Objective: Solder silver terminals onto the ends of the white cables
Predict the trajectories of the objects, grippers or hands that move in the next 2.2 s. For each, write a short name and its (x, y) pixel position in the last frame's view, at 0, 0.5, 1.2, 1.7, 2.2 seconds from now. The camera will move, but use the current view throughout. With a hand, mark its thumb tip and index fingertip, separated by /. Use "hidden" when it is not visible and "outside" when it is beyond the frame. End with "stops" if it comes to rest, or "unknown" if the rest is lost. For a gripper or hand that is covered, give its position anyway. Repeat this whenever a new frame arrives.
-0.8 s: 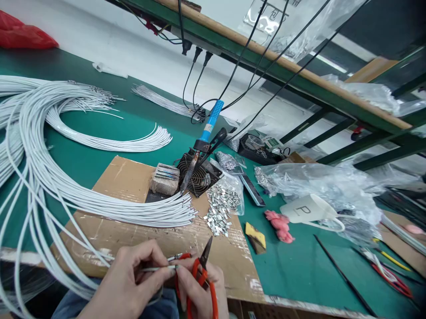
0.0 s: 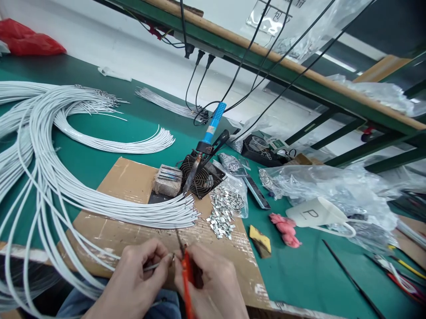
red-handled scissors: (186, 266) (191, 275) (200, 295) (193, 299) (193, 298)
white cable: (157, 265) (161, 256) (159, 274) (164, 280) (164, 285)
left hand: (175, 257)/(167, 276) (175, 245)/(167, 268) (185, 266)/(171, 283) (181, 270)/(170, 288) (184, 275)/(171, 293)
right hand: (178, 263)/(177, 277) (174, 255)/(168, 254) (186, 278)/(212, 306) (182, 287)/(208, 306) (178, 289)/(204, 312)

